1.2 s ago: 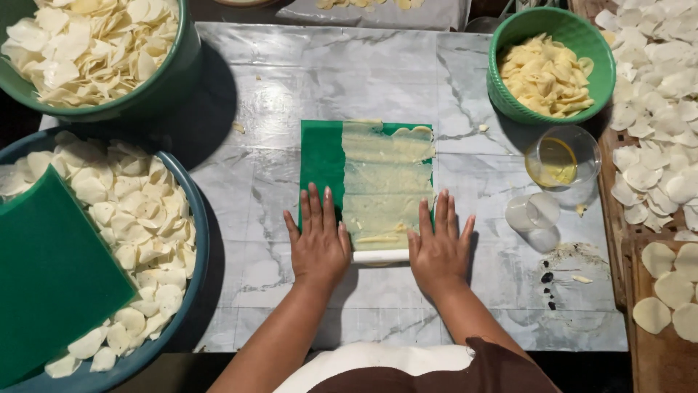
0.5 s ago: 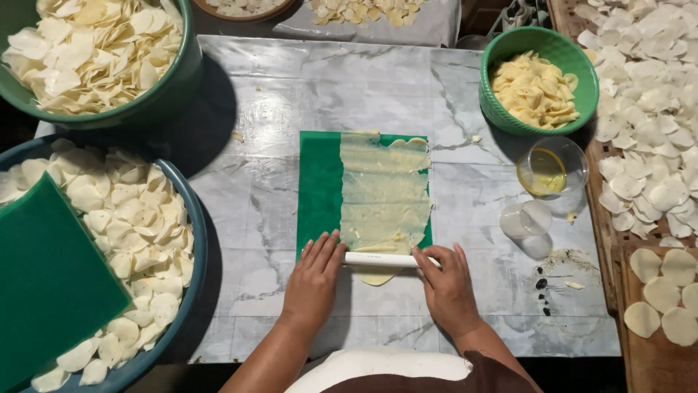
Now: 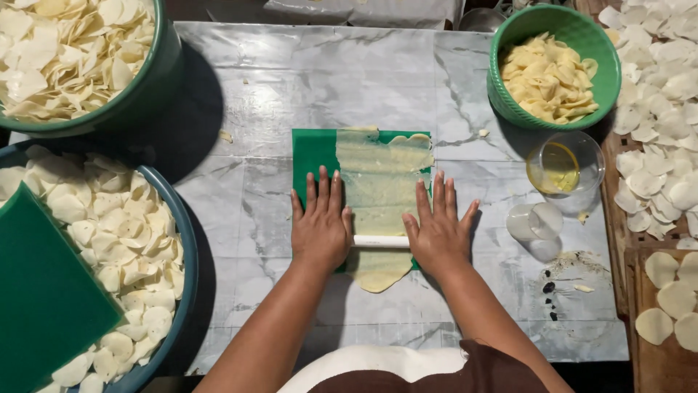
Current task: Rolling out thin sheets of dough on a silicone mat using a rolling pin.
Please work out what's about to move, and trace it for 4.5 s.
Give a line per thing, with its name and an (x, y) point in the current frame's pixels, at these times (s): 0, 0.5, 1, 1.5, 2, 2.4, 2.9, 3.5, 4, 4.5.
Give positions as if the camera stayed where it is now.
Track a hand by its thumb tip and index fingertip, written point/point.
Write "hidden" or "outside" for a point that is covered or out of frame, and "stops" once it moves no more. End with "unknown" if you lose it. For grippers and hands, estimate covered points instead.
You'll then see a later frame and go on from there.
white rolling pin: (381, 241) (376, 234) (374, 215) (380, 195) (383, 173) (383, 166) (380, 148) stops
left hand: (349, 209)/(337, 175) (341, 217)/(327, 187) (340, 153)/(324, 123) (348, 170)/(335, 138) (340, 138)/(327, 103) (347, 140)/(335, 111) (345, 90)/(329, 63) (342, 129)/(329, 100) (341, 125)/(328, 93) (344, 110)/(328, 78)
right hand: (403, 214)/(420, 183) (400, 234)/(421, 201) (398, 174)/(417, 146) (403, 179)/(419, 149) (420, 146)/(440, 115) (413, 146)/(430, 117) (412, 101)/(432, 78) (407, 133)/(423, 106) (408, 133)/(422, 104) (404, 121)/(416, 93)

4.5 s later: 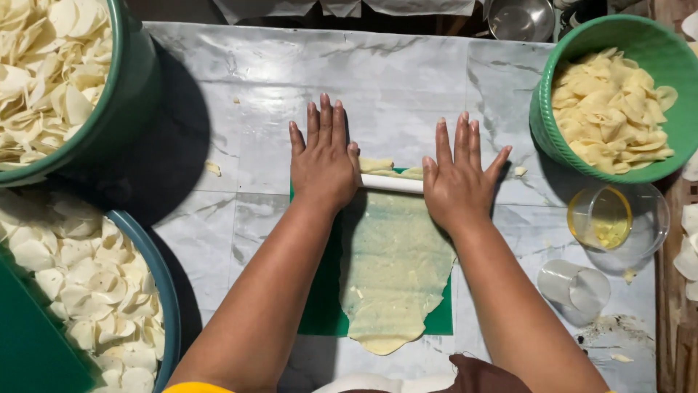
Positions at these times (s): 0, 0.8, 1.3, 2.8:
white rolling pin: (392, 184) (387, 173) (385, 155) (389, 309)
left hand: (355, 143)/(338, 104) (344, 95)/(332, 76) (330, 161)/(334, 145) (338, 266)/(320, 226)
right hand: (425, 159)/(441, 123) (437, 115)/(459, 93) (438, 174)/(437, 156) (433, 269)/(442, 233)

